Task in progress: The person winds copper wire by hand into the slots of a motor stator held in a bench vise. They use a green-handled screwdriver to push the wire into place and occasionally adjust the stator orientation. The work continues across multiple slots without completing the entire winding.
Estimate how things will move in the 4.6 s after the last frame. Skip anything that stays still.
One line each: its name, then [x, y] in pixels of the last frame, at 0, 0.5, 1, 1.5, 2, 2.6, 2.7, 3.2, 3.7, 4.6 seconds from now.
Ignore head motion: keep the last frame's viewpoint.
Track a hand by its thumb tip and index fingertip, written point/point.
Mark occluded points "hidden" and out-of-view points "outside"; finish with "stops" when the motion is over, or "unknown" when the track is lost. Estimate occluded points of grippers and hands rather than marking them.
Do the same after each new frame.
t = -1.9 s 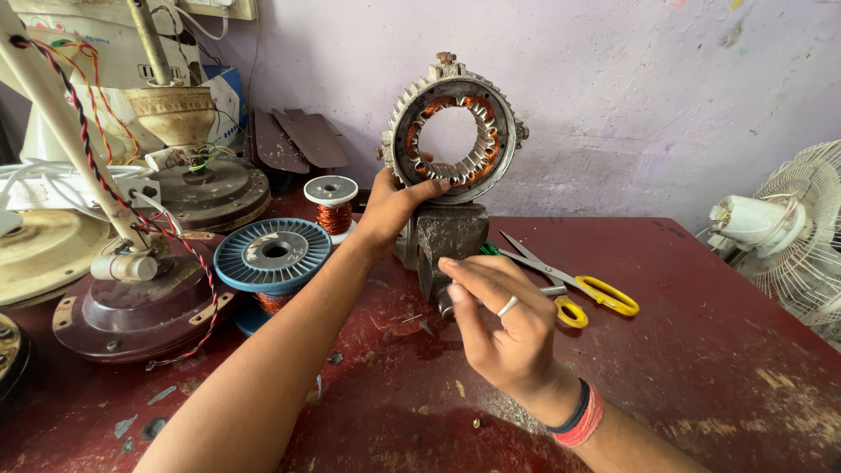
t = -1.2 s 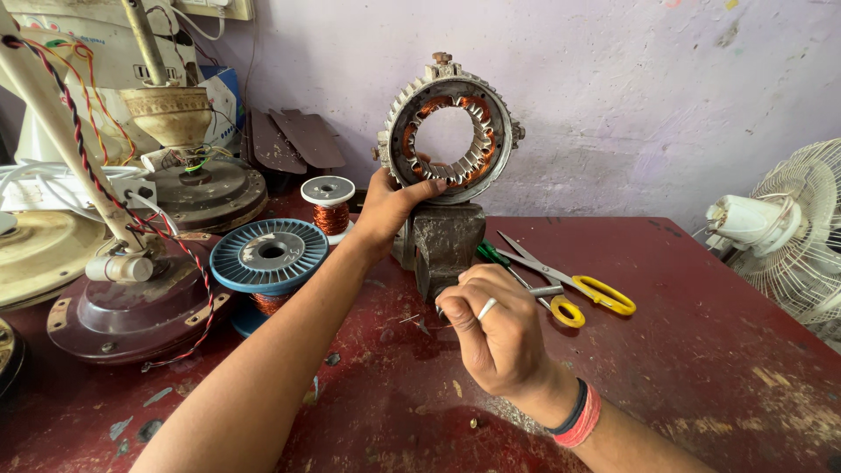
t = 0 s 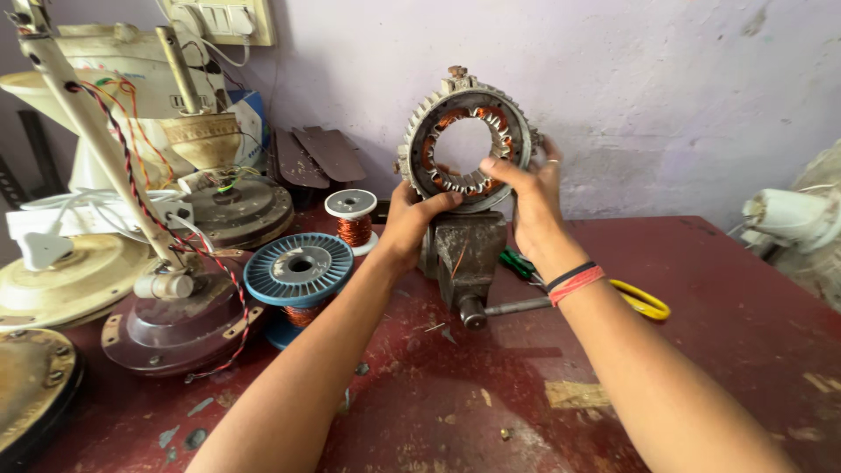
left hand: [455, 197]/[445, 174] [454, 188]/[441, 163] [454, 195]/[440, 171] [454, 194]/[440, 165] [454, 191]/[440, 171] [454, 190]/[440, 162] [453, 193]/[438, 159] [458, 194]/[440, 161] [458, 194]/[444, 171] [453, 196]/[440, 168]
right hand: [491, 163]/[517, 140] [475, 185]/[481, 154] [474, 196]/[477, 166] [479, 185]/[481, 164] [477, 194]/[484, 166] [475, 193]/[480, 159] [476, 194]/[480, 157] [475, 194]/[479, 156] [472, 197]/[474, 172] [479, 191]/[482, 165]

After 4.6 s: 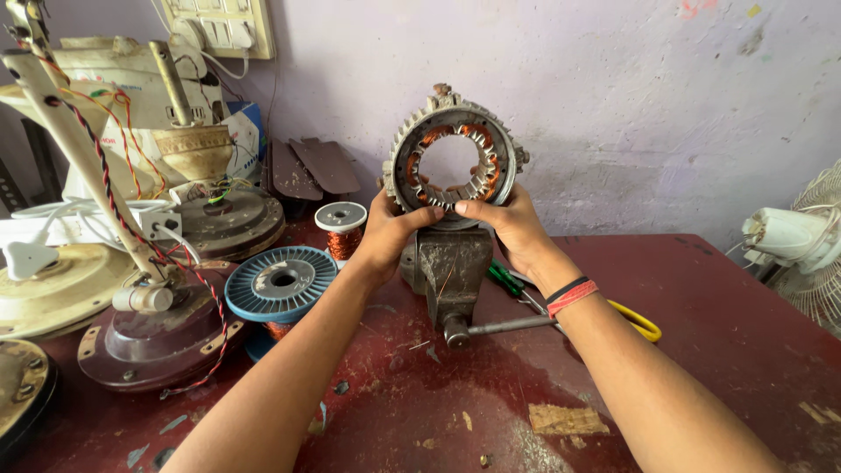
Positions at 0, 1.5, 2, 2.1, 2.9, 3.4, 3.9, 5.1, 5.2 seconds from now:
green-handled screwdriver: [516, 289] [636, 100] [510, 161] [513, 154] [509, 195] [509, 195] [504, 203] [500, 210] [539, 175]
right hand: [462, 209]/[468, 182] [608, 120]/[612, 117] [481, 176]/[493, 162] [481, 169]/[498, 156] [476, 207]/[483, 200] [474, 201]/[469, 190] [470, 209]/[466, 199] [467, 198]/[466, 196] [491, 172]/[487, 169]

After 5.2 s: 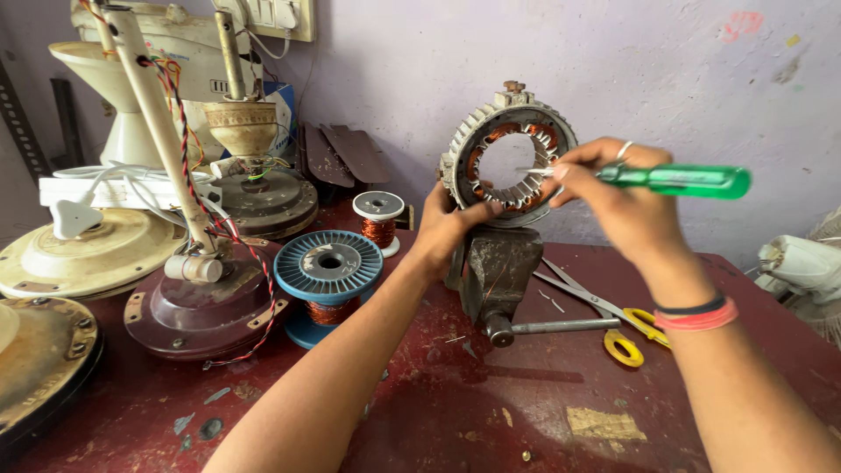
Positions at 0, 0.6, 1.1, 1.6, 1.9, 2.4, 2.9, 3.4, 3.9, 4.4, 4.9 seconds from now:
green-handled screwdriver: [636, 176] [585, 150] [569, 162] [572, 172] [579, 182] [694, 133] [618, 201] [583, 261] [584, 269] [597, 271] [597, 271]
left hand: [496, 204]/[482, 181] [498, 202]/[484, 184] [499, 206]/[484, 184] [498, 207]/[484, 182] [498, 208]/[482, 182] [507, 209]/[486, 181] [509, 210]/[482, 173] [505, 208]/[479, 177] [504, 199]/[477, 172] [426, 140]/[406, 130] [455, 206]/[492, 179]
right hand: [557, 171]/[552, 168] [542, 180]/[535, 182] [533, 191]/[523, 194] [534, 196]/[522, 201] [537, 205]/[526, 205] [636, 144]/[625, 152] [618, 205]/[610, 222] [593, 269]/[598, 273] [595, 261]/[606, 265] [594, 210]/[588, 189] [536, 228]/[513, 217]

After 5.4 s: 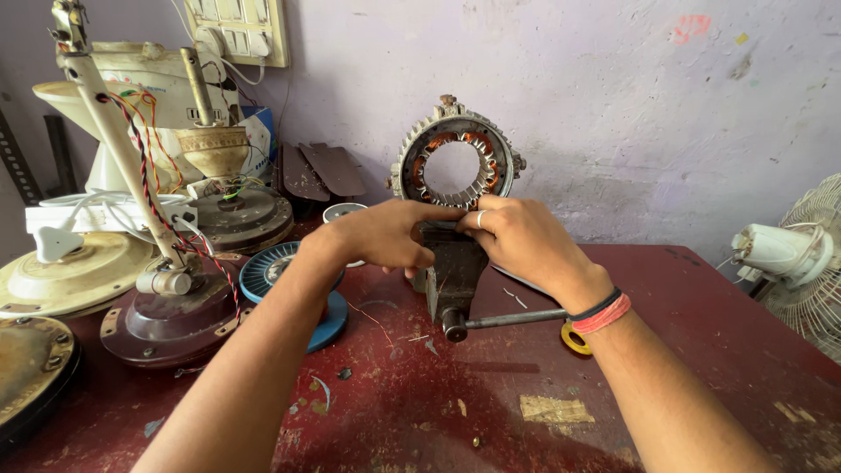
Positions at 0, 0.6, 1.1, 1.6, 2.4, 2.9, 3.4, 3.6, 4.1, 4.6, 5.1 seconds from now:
thin strand of copper wire: hidden [452, 275] [476, 199] [445, 199] [446, 195] [449, 199] [442, 221] [445, 217] [447, 198] [448, 200] [452, 207]
left hand: [421, 261]/[458, 212] [418, 260]/[462, 225] [427, 260]/[465, 226] [419, 240]/[431, 199] [408, 228]/[440, 193] [414, 218]/[436, 190] [420, 221]/[434, 190] [419, 220]/[437, 187] [373, 134]/[382, 135] [379, 143]/[431, 168] [380, 152]/[435, 172]
right hand: [475, 230]/[464, 229] [465, 274]/[454, 268] [478, 190]/[473, 188] [467, 198]/[445, 186] [471, 197]/[446, 184] [465, 202]/[451, 175] [445, 228]/[462, 222] [446, 222]/[459, 224] [447, 194]/[472, 215] [449, 198]/[472, 218] [453, 205]/[471, 222]

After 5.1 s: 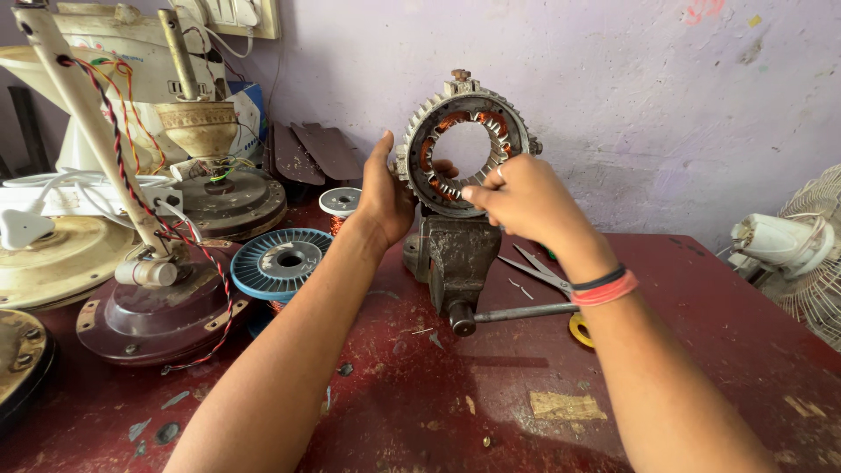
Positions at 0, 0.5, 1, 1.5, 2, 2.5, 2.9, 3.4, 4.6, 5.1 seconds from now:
thin strand of copper wire: [463, 194] [477, 199] [474, 203] [477, 214] [478, 210] [477, 213] [479, 227] [467, 273] hidden hidden
left hand: [386, 133]/[445, 156] [387, 136]/[453, 163] [387, 140]/[427, 150] [385, 160]/[439, 171] [403, 192]/[441, 161] [461, 200]/[441, 164] [458, 200]/[442, 165] [458, 202]/[444, 176] [461, 173]/[440, 147] [459, 197]/[446, 175]
right hand: [466, 193]/[485, 211] [481, 197]/[490, 216] [479, 202]/[489, 222] [481, 212]/[496, 229] [483, 210]/[496, 228] [482, 212]/[494, 228] [486, 224]/[497, 236] [479, 266]/[492, 273] [482, 165]/[495, 123] [476, 184]/[483, 150]

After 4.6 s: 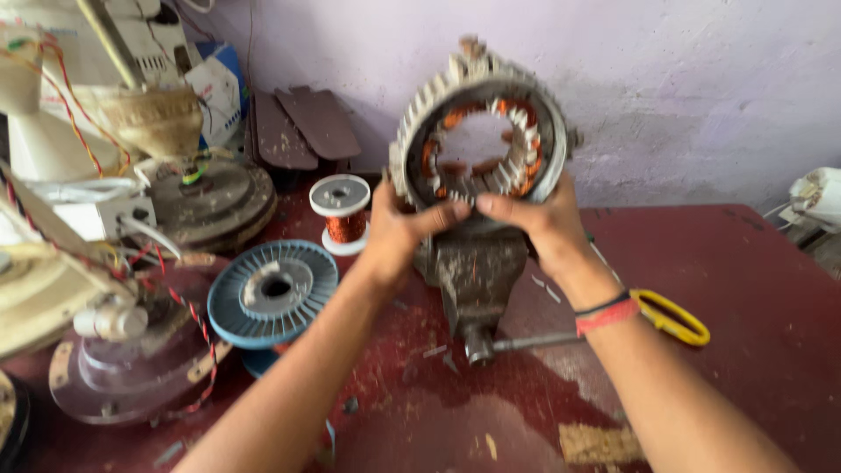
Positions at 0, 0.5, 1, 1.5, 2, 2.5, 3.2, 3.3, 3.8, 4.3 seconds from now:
large blue spool of copper wire: [276, 315] [276, 315] [276, 315] [276, 315] [276, 315] [278, 318] [317, 354] [319, 356] [253, 287] [188, 434]
left hand: [459, 211]/[437, 170] [458, 231]/[445, 199] [462, 247]/[443, 207] [452, 248]/[438, 209] [453, 248]/[426, 200] [317, 370]/[307, 295] [315, 295]/[293, 221] [313, 288]/[297, 226] [201, 258]/[206, 238] [191, 447]/[173, 383]
right hand: [483, 206]/[499, 143] [476, 224]/[486, 172] [475, 247]/[481, 206] [464, 249]/[467, 213] [467, 246]/[468, 207] [552, 360]/[552, 355] [366, 300]/[365, 283] [382, 299]/[381, 309] [478, 349]/[473, 358] [620, 339]/[606, 340]

